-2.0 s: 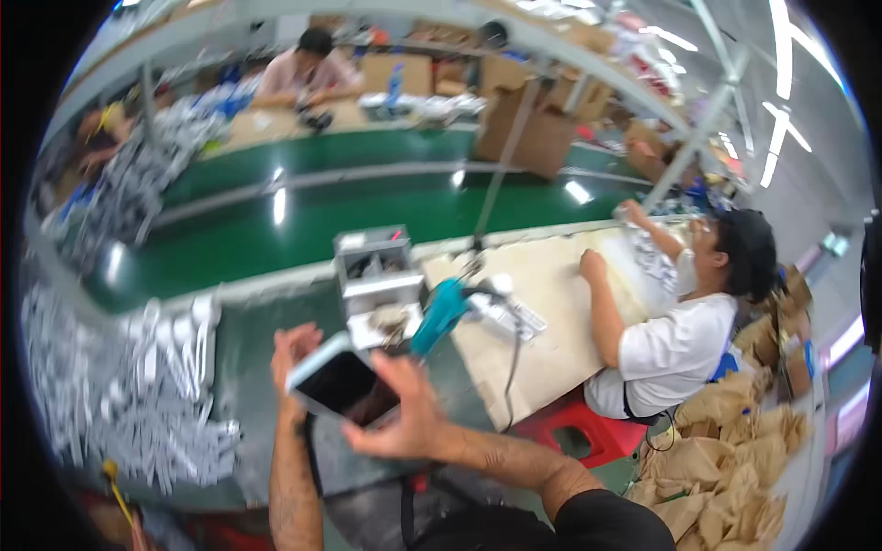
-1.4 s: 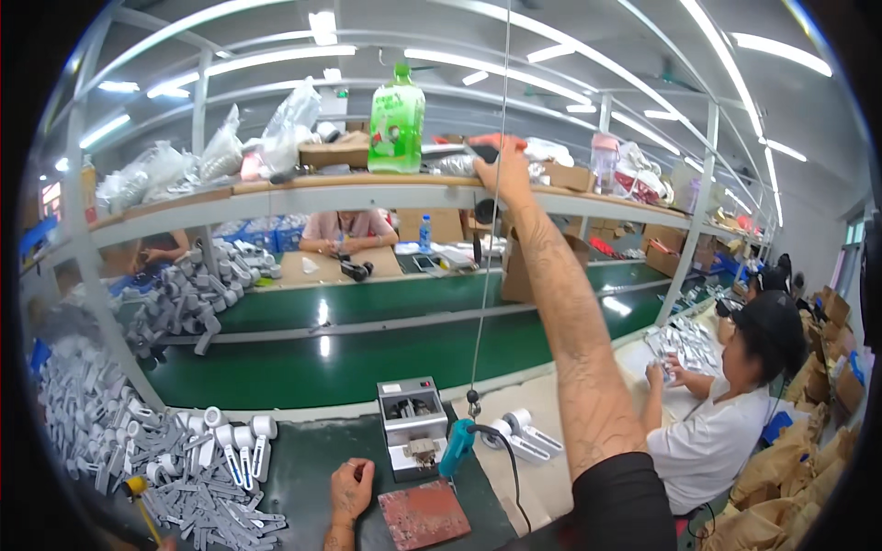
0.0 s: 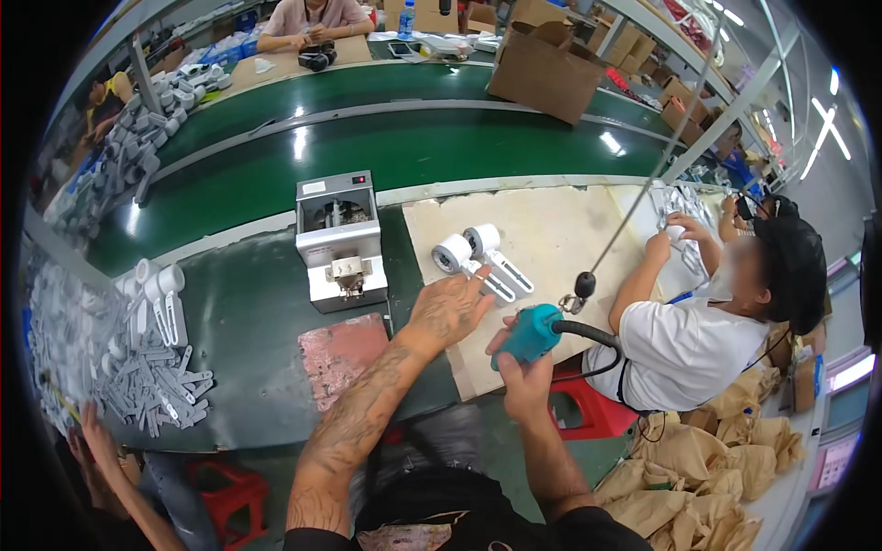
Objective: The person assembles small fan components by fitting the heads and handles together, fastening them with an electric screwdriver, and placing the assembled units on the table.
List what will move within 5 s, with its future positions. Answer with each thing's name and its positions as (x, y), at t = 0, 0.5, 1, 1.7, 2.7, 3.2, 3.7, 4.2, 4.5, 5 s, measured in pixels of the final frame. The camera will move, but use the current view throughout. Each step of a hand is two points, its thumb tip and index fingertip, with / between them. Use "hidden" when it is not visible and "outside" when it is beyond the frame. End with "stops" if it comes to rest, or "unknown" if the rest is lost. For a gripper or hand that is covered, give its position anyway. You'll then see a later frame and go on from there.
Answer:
teal electric screwdriver: (529, 335) (521, 341) (488, 313) (371, 228) (401, 269) (391, 259) (372, 234) (415, 287) stops
small white handheld fan: (466, 263) (431, 313) (392, 339) (381, 336) (382, 338) (381, 338) (381, 337) (375, 337) (376, 338) (376, 351)
left hand: (491, 297)/(488, 268) (420, 340)/(416, 313) (384, 356)/(375, 338) (381, 352)/(372, 324) (384, 354)/(373, 324) (380, 350)/(367, 327) (371, 347)/(372, 320) (369, 346)/(370, 320) (370, 347)/(371, 322) (373, 362)/(375, 339)
right hand: (498, 353)/(512, 320) (492, 361)/(497, 324) (474, 335)/(443, 321) (341, 249)/(341, 232) (372, 291)/(370, 278) (358, 279)/(363, 274) (339, 253)/(341, 244) (387, 311)/(376, 291) (386, 316)/(382, 301) (396, 315)/(389, 308)

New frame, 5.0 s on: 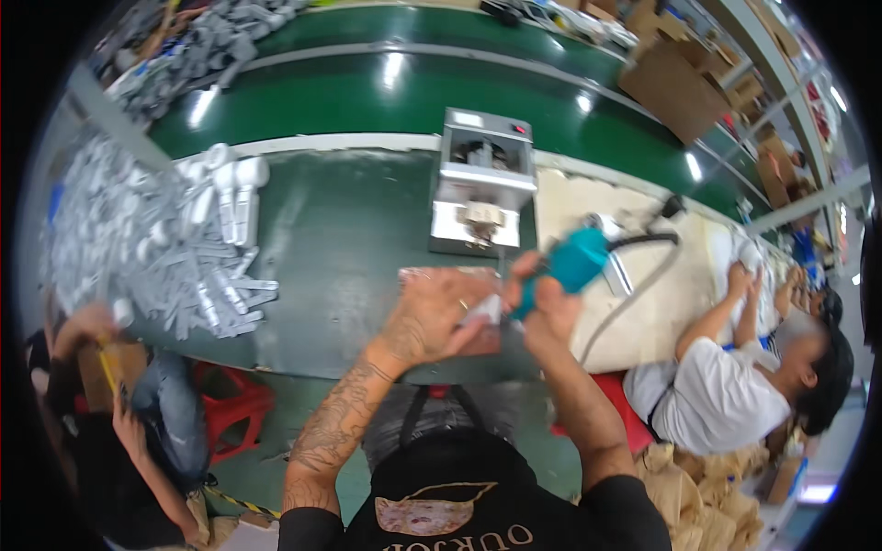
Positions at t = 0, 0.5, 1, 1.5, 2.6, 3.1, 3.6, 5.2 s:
teal electric screwdriver: (568, 266) (632, 369) (632, 383) (628, 349) (584, 282) (589, 284) (571, 185) (561, 218)
small white handheld fan: (487, 309) (311, 205) (267, 193) stops
small white handheld fan: (612, 256) (612, 256) (598, 243) (516, 300) (496, 315) (495, 309) (502, 306) (492, 295)
left hand: (478, 318)/(489, 295) (305, 228)/(293, 210) (619, 289)/(609, 259) (491, 315)/(495, 290) (495, 324)/(484, 309) (495, 319)/(494, 298) (494, 320)/(493, 287) (489, 310)/(483, 279)
right hand: (552, 285)/(524, 270) (631, 389)/(587, 352) (615, 403)/(596, 361) (622, 373)/(579, 335) (565, 305)/(531, 236) (568, 309)/(533, 243) (551, 196)/(521, 172) (533, 223)/(513, 214)

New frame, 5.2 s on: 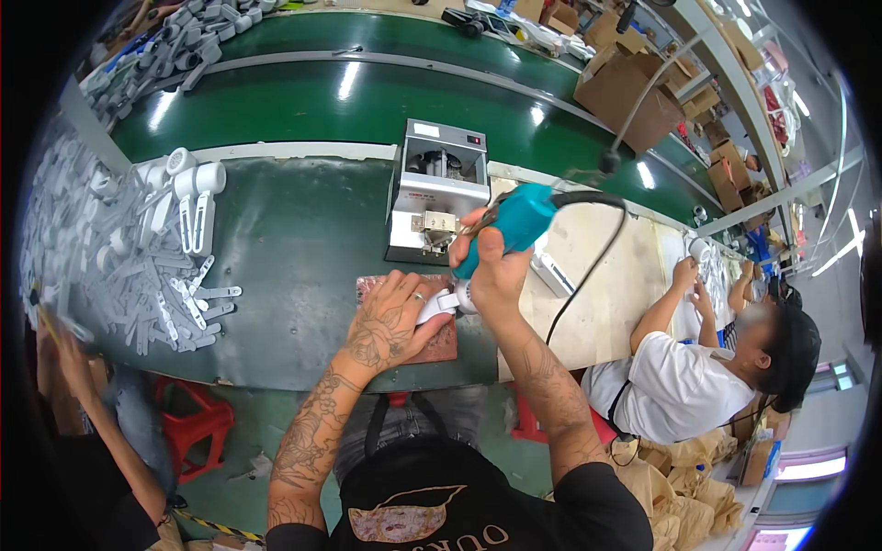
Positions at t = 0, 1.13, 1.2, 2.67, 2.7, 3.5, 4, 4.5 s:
teal electric screwdriver: (511, 225) (519, 269) (521, 270) (586, 376) (585, 375) (562, 311) (536, 300) (536, 300)
small white handheld fan: (446, 302) (441, 305) (442, 305) (224, 218) stops
small white handheld fan: (546, 267) (546, 267) (546, 267) (537, 258) (537, 262) (454, 322) (446, 324) (444, 317)
left hand: (444, 316)/(437, 287) (439, 314)/(444, 285) (438, 314)/(444, 285) (540, 295)/(533, 264) (530, 295)/(525, 264) (445, 334)/(443, 311) (442, 337)/(435, 318) (448, 330)/(440, 314)
right hand: (485, 230)/(465, 222) (492, 286)/(473, 272) (492, 287)/(475, 274) (569, 396)/(544, 356) (569, 394)/(544, 355) (545, 336)/(501, 283) (510, 321)/(477, 274) (505, 321)/(476, 266)

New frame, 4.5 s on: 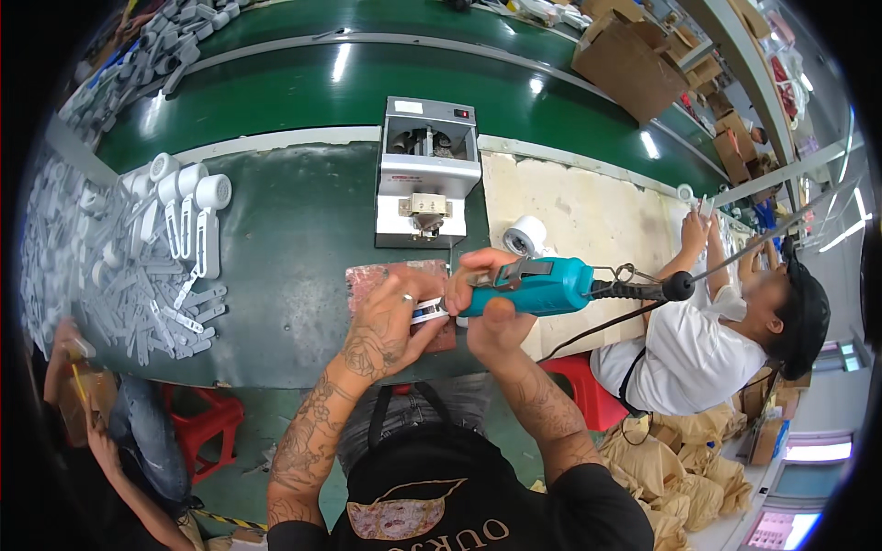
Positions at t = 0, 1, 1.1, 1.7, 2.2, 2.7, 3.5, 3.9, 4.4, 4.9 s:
teal electric screwdriver: (533, 287) (477, 169) (480, 173) (507, 230) (498, 219) (482, 172) (522, 262) (511, 256) (585, 349) (585, 369)
small white handheld fan: (434, 309) (442, 296) (440, 296) (441, 295) (441, 295) (442, 296) (439, 296) (430, 299) (240, 225) (203, 218)
left hand: (443, 319)/(434, 303) (442, 310)/(439, 277) (439, 309)/(436, 276) (442, 310)/(433, 278) (441, 310)/(430, 280) (430, 304)/(432, 279) (429, 306)/(436, 276) (426, 307)/(430, 278) (249, 250)/(232, 232) (555, 294)/(549, 257)
right hand: (499, 313)/(467, 251) (440, 178)/(431, 175) (447, 183)/(435, 180) (465, 242)/(458, 229) (462, 230)/(453, 227) (440, 182)/(437, 179) (482, 276)/(472, 264) (477, 273)/(468, 266) (570, 374)/(535, 337) (571, 389)/(540, 350)

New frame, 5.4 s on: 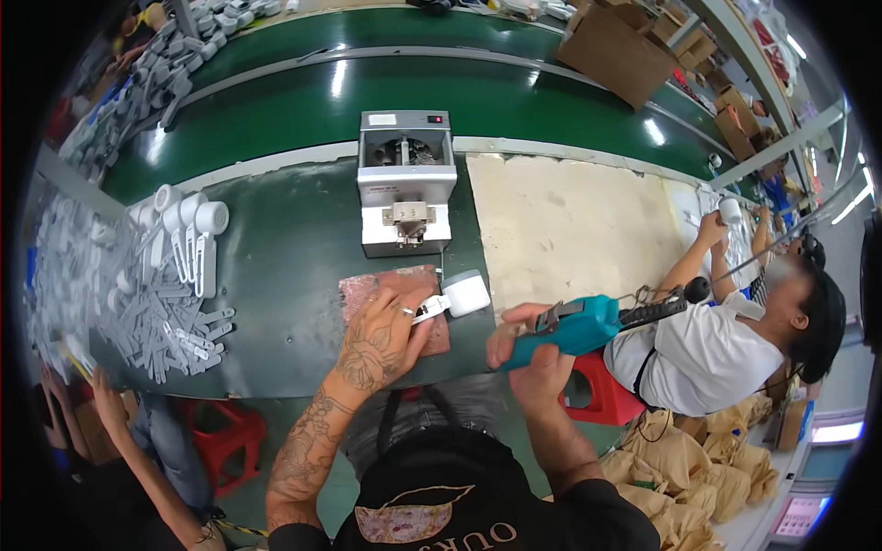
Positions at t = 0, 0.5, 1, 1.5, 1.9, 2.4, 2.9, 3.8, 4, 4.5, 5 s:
teal electric screwdriver: (568, 331) (486, 197) (447, 180) (486, 225) (479, 229) (483, 199) (463, 196) (490, 253) (490, 252) (541, 342) (553, 324)
small white handheld fan: (444, 302) (429, 304) (427, 300) (427, 299) (427, 299) (426, 297) (425, 299) (423, 296) (416, 305) (224, 262) (240, 238)
left hand: (429, 321)/(430, 289) (427, 310)/(422, 285) (431, 315)/(418, 284) (432, 315)/(419, 285) (431, 315)/(413, 291) (429, 312)/(413, 287) (420, 308)/(417, 282) (425, 307)/(422, 278) (417, 316)/(419, 285) (251, 292)/(235, 273) (332, 294)/(334, 284)
right hand: (549, 356)/(509, 312) (452, 216)/(438, 194) (404, 194)/(406, 189) (450, 239)/(441, 222) (439, 245)/(438, 242) (435, 204)/(432, 193) (425, 209)/(421, 199) (445, 275)/(448, 266) (449, 272)/(444, 266) (527, 364)/(501, 334) (537, 340)/(521, 311)

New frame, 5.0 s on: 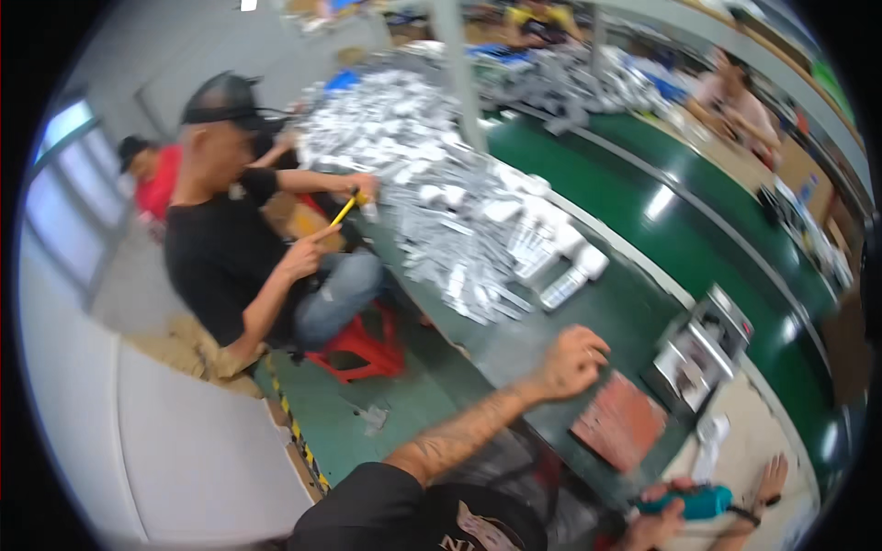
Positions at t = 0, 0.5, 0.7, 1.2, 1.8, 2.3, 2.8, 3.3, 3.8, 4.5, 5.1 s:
teal electric screwdriver: (689, 501) (674, 523) (670, 531) (677, 506) (677, 505) (704, 491) (709, 459) (708, 458) (743, 425) (725, 367) (722, 407)
small white handheld fan: (708, 444) (708, 444) (692, 437) (672, 420) (651, 446) (645, 446) (631, 442) (632, 442) (647, 438) (647, 426) (649, 426)
left hand: (594, 366)/(602, 361) (677, 462)/(688, 443) (677, 481)/(696, 448) (647, 435)/(660, 416) (627, 441)/(646, 424) (621, 453)/(636, 437) (623, 453)/(631, 434) (622, 454)/(626, 437) (633, 439)/(642, 422) (635, 438)/(650, 412) (638, 439)/(652, 413)
right hand: (676, 502)/(679, 479) (653, 517)/(660, 496) (652, 528)/(657, 505) (657, 503)/(659, 480) (657, 503)/(656, 478) (692, 496)/(686, 463) (695, 464)/(690, 427) (689, 455)/(687, 421) (730, 421)/(717, 403) (706, 357)/(698, 356) (705, 394)/(695, 389)

